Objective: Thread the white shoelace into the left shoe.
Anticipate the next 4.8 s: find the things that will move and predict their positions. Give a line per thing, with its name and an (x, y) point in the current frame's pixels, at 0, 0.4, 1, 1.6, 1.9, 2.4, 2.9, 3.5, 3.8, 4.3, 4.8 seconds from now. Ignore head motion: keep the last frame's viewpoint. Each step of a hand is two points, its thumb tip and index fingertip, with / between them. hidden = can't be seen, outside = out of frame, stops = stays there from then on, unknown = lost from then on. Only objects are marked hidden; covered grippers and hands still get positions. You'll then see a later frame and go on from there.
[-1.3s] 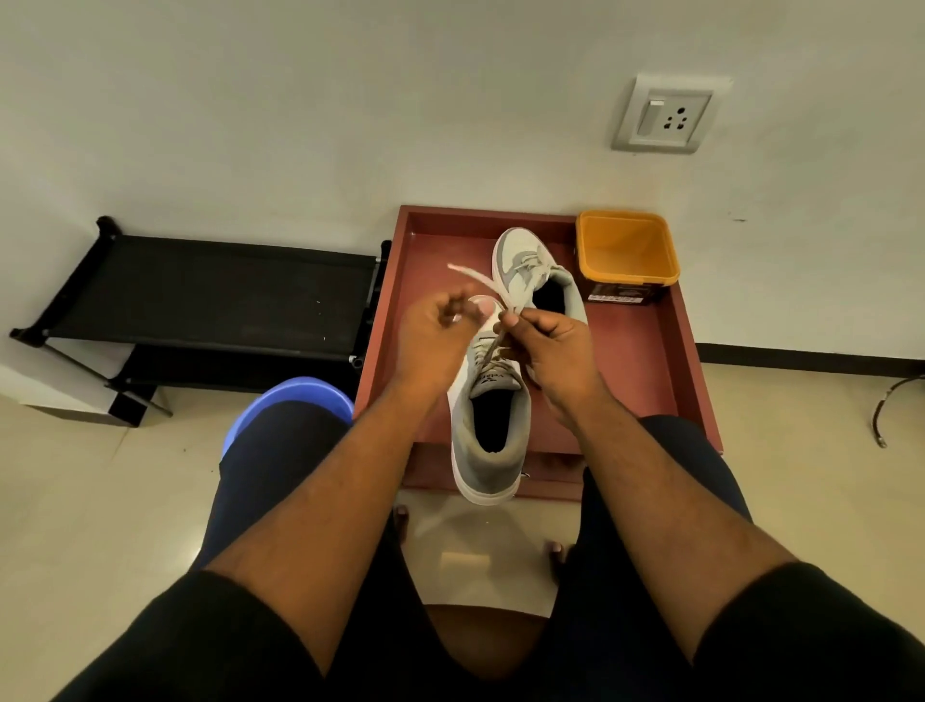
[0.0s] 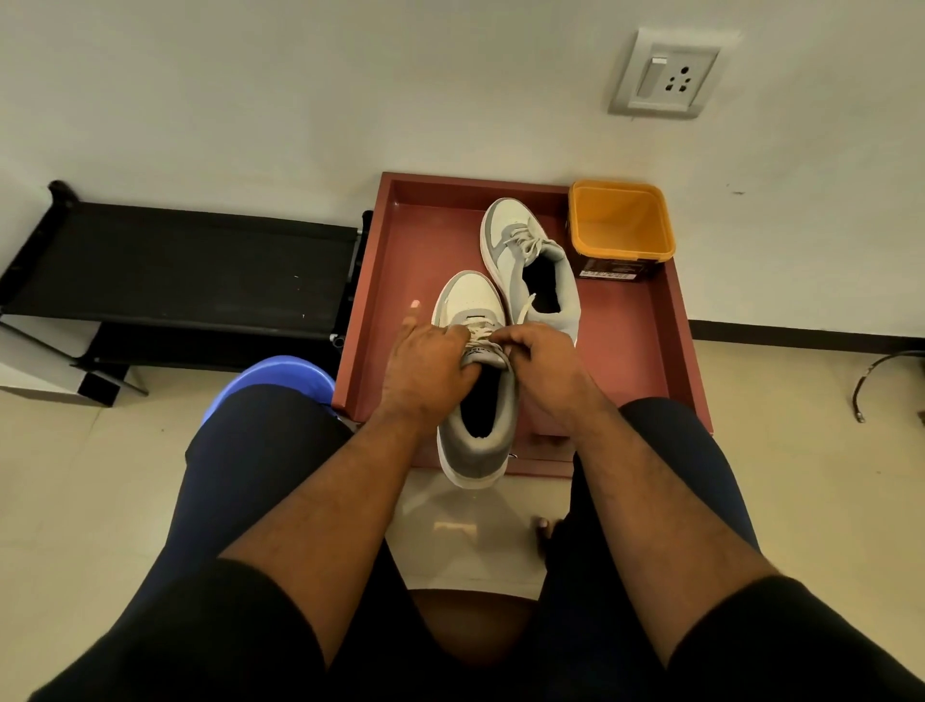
left hand: (478, 347)/(465, 337) (483, 352)/(449, 374) (476, 356)/(478, 340) (471, 370)/(462, 336) (451, 377)/(454, 375) (464, 307)/(471, 320) (473, 337)/(478, 324) (490, 333)/(482, 328) (476, 309)/(474, 316) (468, 318)/(456, 300) (479, 332)/(475, 318)
right hand: (512, 349)/(491, 337) (514, 346)/(501, 347) (506, 346)/(496, 346) (519, 352)/(499, 350) (522, 347)/(519, 366) (502, 315)/(496, 325) (489, 335)/(492, 319) (489, 342)/(489, 332) (482, 347)/(495, 342) (484, 338)/(487, 342) (487, 335)/(502, 325)

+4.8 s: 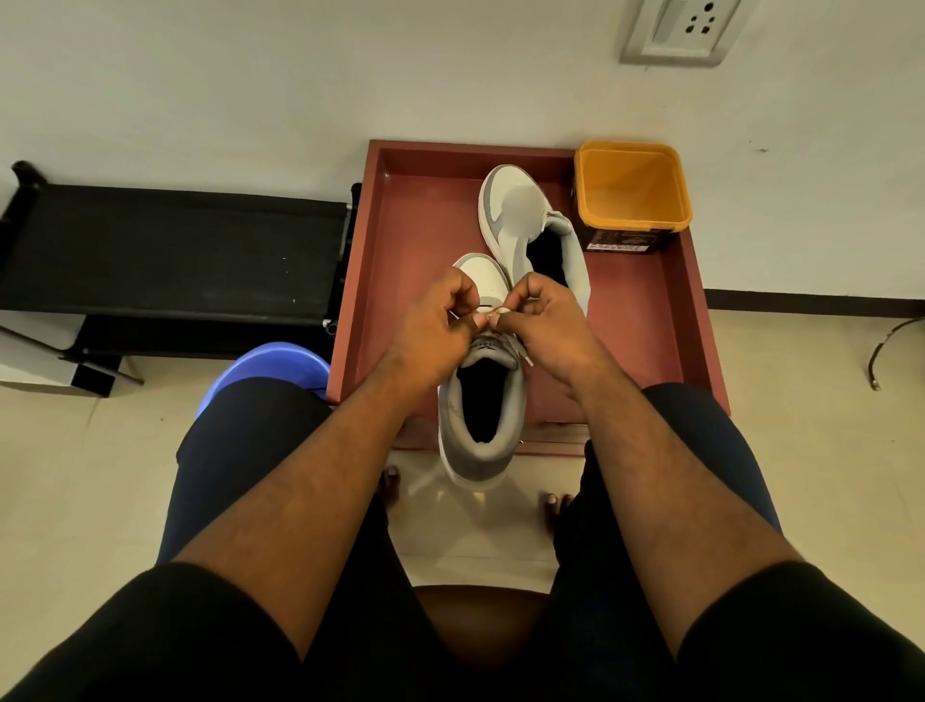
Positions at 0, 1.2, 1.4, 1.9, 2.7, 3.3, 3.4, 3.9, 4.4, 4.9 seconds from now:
white and grey sneaker: (481, 369) (481, 369) (481, 369) (481, 369) (481, 369) (481, 369) (481, 369) (474, 353) (454, 249) (445, 248)
white shoelace: (490, 324) (488, 324) (488, 324) (491, 322) (473, 325) (477, 331) (480, 331) (479, 318) (453, 210) (444, 211)
left hand: (479, 319)/(475, 304) (474, 320)/(479, 320) (470, 323)/(476, 311) (477, 321)/(476, 314) (431, 313)/(428, 325) (421, 344)/(429, 356) (430, 328)/(423, 349) (505, 440)/(491, 400) (486, 317)/(472, 298) (472, 312)/(461, 306)
right hand: (488, 322)/(504, 311) (489, 324)/(513, 315) (488, 323)/(511, 315) (487, 323)/(508, 313) (496, 325)/(515, 323) (526, 323)/(534, 326) (528, 318)/(536, 324) (538, 358)/(531, 328) (531, 314)/(533, 301) (506, 307)/(502, 303)

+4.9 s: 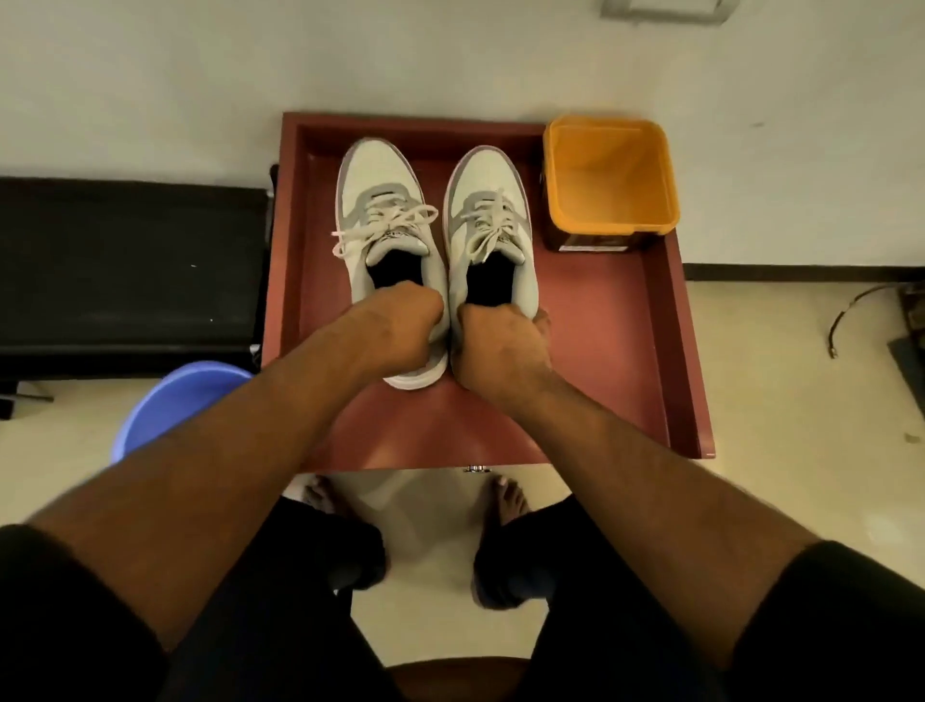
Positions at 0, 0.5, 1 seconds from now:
white and grey sneaker: (390, 261) (299, 286) outside
white and grey sneaker: (491, 258) (430, 262) outside
white shoelace: (384, 223) (297, 257) outside
left hand: (427, 346)/(414, 341) (298, 433)/(325, 417) outside
right hand: (468, 339)/(463, 331) (388, 395)/(398, 372) outside

